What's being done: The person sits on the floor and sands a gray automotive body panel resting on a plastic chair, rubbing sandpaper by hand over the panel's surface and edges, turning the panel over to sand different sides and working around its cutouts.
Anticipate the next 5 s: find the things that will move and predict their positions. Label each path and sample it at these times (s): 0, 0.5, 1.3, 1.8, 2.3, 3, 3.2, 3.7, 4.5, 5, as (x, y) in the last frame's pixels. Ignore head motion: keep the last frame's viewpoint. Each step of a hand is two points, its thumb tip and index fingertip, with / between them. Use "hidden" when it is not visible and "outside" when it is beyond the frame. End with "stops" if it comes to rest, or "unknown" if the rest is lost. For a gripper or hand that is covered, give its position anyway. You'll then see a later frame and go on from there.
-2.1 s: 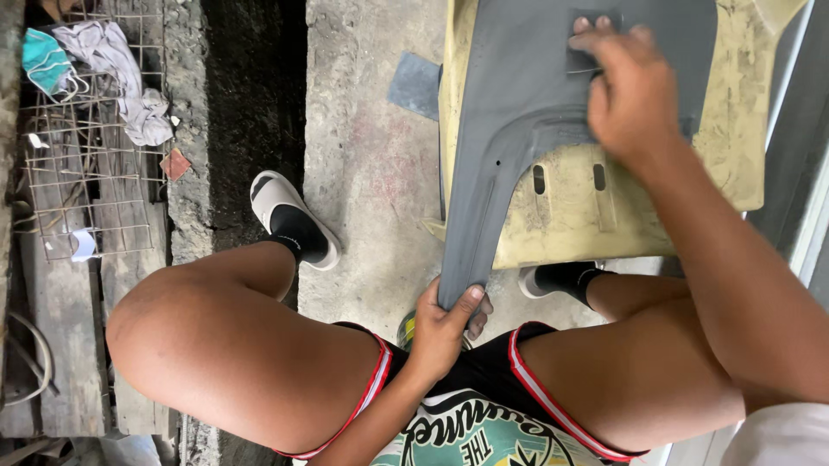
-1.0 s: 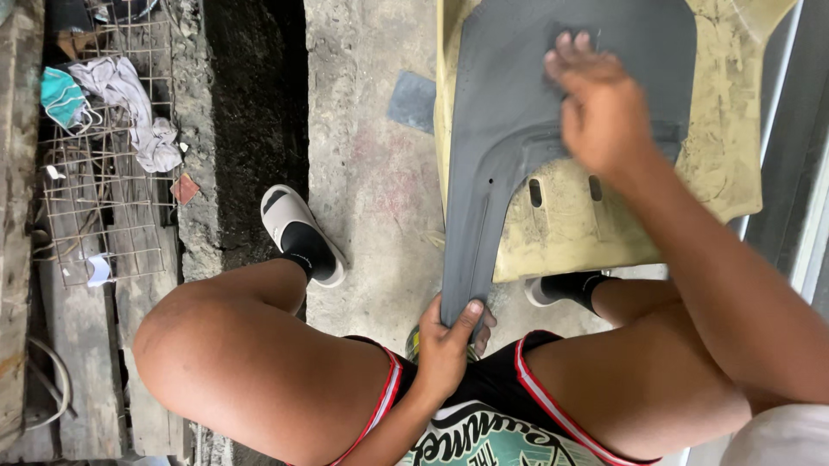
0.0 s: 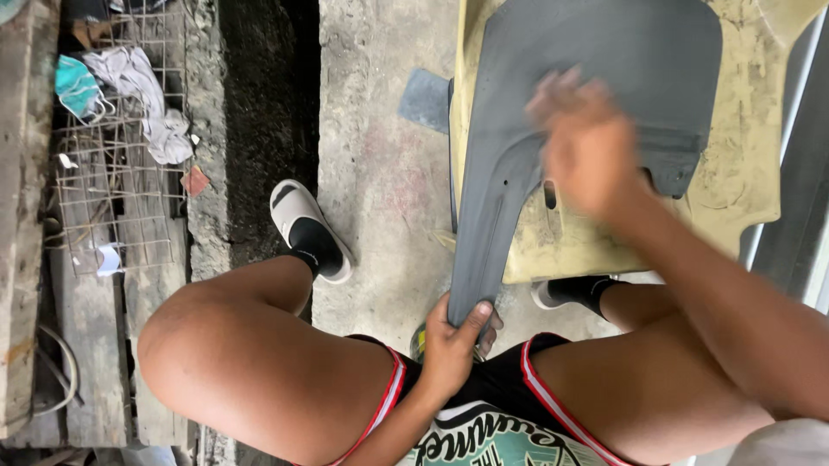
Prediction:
folded gray sandpaper with yellow backing: (557, 91) (513, 94) (696, 45) (682, 36) (599, 20) (675, 65) (650, 62) (701, 33) (490, 117) (579, 46)
right hand: (557, 143)/(532, 112) (524, 141)/(492, 107) (622, 78)/(683, 16) (606, 82)/(660, 13) (539, 92)/(577, 12) (664, 70)/(706, 8) (636, 74)/(693, 12) (703, 52)/(709, 0) (506, 175)/(480, 138) (574, 98)/(559, 70)

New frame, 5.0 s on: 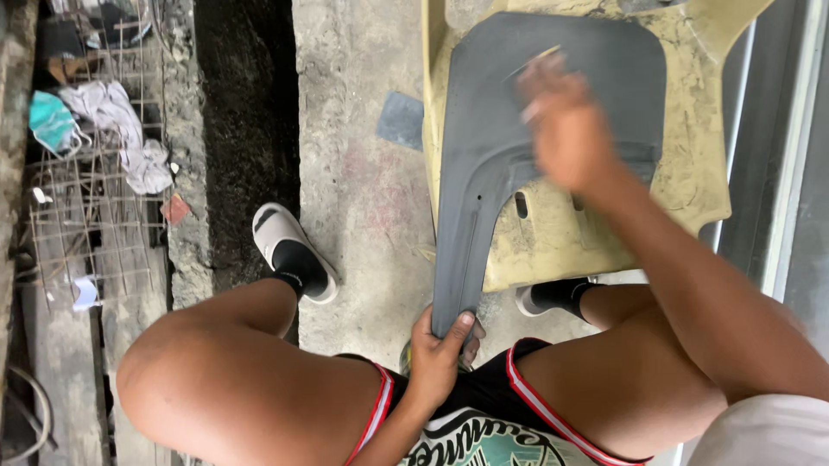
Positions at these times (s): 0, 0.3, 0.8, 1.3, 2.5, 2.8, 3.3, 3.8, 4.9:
folded gray sandpaper with yellow backing: (539, 71) (485, 164) (453, 240) (501, 116) (655, 56) (632, 64) (444, 264) (449, 253) hidden
right hand: (538, 117)/(523, 92) (528, 189)/(491, 169) (487, 268)/(444, 243) (541, 134)/(519, 114) (640, 72)/(643, 40) (643, 95)/(633, 62) (492, 263)/(443, 250) (486, 255)/(451, 240) unknown

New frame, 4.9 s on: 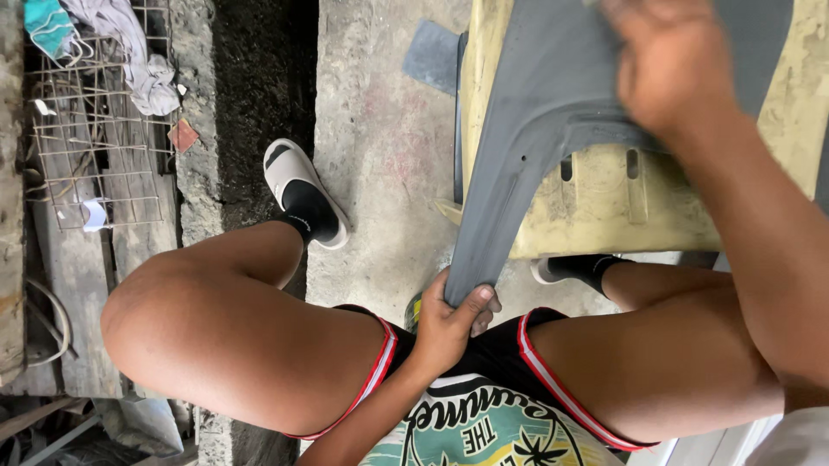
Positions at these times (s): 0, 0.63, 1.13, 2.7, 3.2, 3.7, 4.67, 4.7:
folded gray sandpaper with yellow backing: hidden (649, 13) (627, 38) (541, 22) (605, 24) (664, 25) (497, 141) (506, 134)

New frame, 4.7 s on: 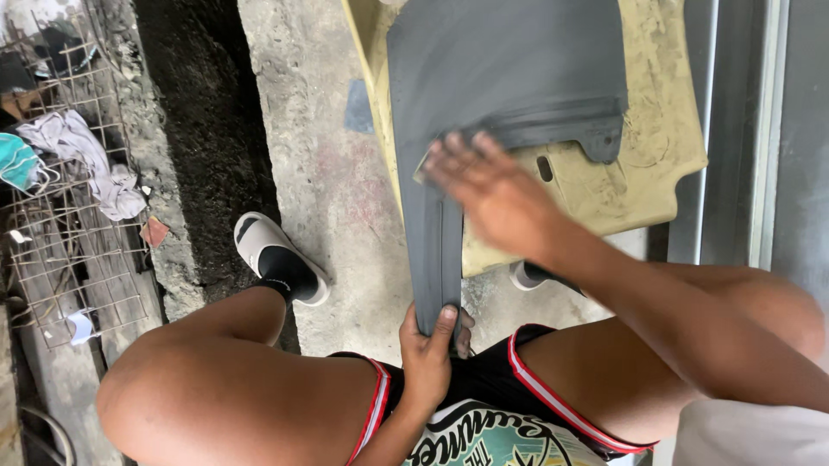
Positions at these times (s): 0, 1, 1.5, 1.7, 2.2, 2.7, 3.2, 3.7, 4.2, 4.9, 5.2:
gray automotive body panel: (477, 98) (474, 100) (473, 100) (474, 97) (477, 98) (478, 94) (491, 88) (488, 90) (488, 85) (539, 89) (549, 82)
folded gray sandpaper with yellow backing: (438, 163) (520, 48) outside outside outside (442, 146) (426, 274) (425, 205) (484, 13) (460, 31) (470, 272)
left hand: (451, 307)/(454, 306) (451, 305)/(452, 308) (449, 304)/(450, 307) (451, 304)/(451, 308) (450, 301)/(451, 304) (453, 300)/(458, 304) (466, 299)/(466, 298) (474, 297)/(473, 291) (474, 295)/(474, 293) (491, 312)/(476, 320) (491, 321)/(481, 314)

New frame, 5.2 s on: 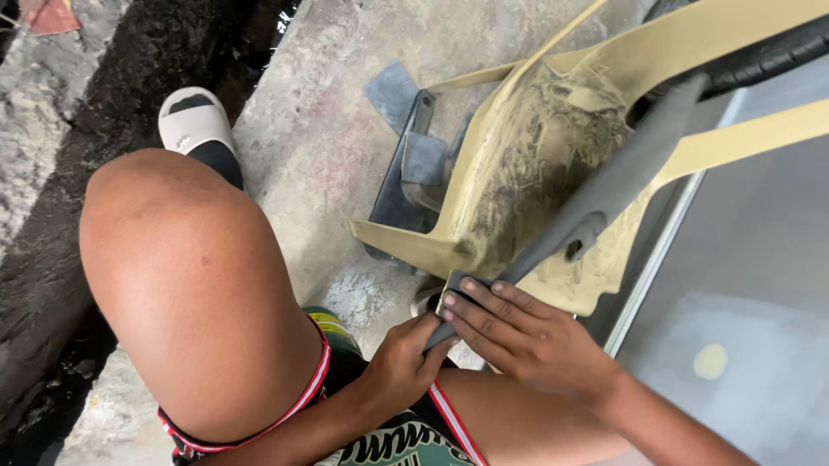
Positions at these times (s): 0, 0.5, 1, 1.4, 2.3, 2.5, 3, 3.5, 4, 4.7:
gray automotive body panel: (602, 201) (653, 223) (665, 254) (660, 256) (643, 233) (632, 226) (535, 172) (530, 173) (528, 180) (516, 184)
folded gray sandpaper with yellow backing: (464, 293) (637, 201) (718, 224) (769, 196) (474, 317) (573, 241) (538, 191) (429, 299) (428, 298) (425, 309)
left hand: (450, 340)/(442, 330) (446, 357)/(448, 347) (444, 367)/(454, 351) (449, 359)/(449, 351) (446, 355)/(447, 343) (446, 349)/(442, 344) (421, 306)/(420, 304) (397, 290)/(410, 293) (372, 284)/(403, 284) (363, 290)/(376, 277)
right hand: (495, 342)/(460, 314) (656, 256)/(629, 218) (726, 282)/(695, 241) (737, 261)/(701, 227) (491, 359)/(475, 328) (594, 286)/(571, 259) (556, 230)/(539, 198) (447, 315)/(430, 297) (443, 319)/(427, 298) (440, 329)/(420, 309)

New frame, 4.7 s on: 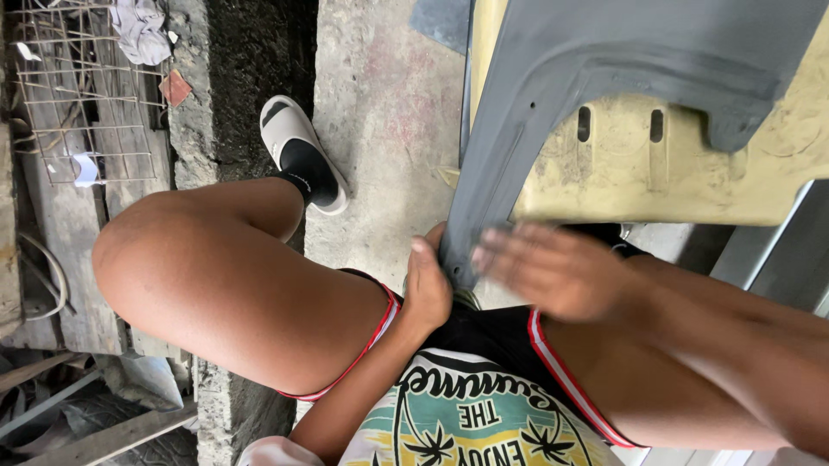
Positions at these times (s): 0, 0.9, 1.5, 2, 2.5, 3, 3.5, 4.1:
gray automotive body panel: (598, 45) (571, 74) (558, 66) (558, 66) (539, 75) (534, 79) (534, 82) (540, 75)
folded gray sandpaper with yellow backing: (492, 249) (521, 194) (549, 200) (442, 221) (452, 223) (457, 221) (458, 221) (506, 113)
left hand: (421, 241)/(456, 221) (425, 228)/(481, 222) (425, 237)/(422, 207) (455, 231)/(435, 191) (469, 229)/(441, 205) (476, 218)/(450, 190) (474, 214)/(453, 212) (518, 124)/(498, 110)
right hand: (517, 269)/(484, 250) (554, 225)/(516, 211) (569, 207)/(572, 164) (523, 187)/(528, 120) (545, 106)/(561, 49) (544, 110)/(563, 53) (549, 112)/(565, 56) (545, 106)/(561, 46)

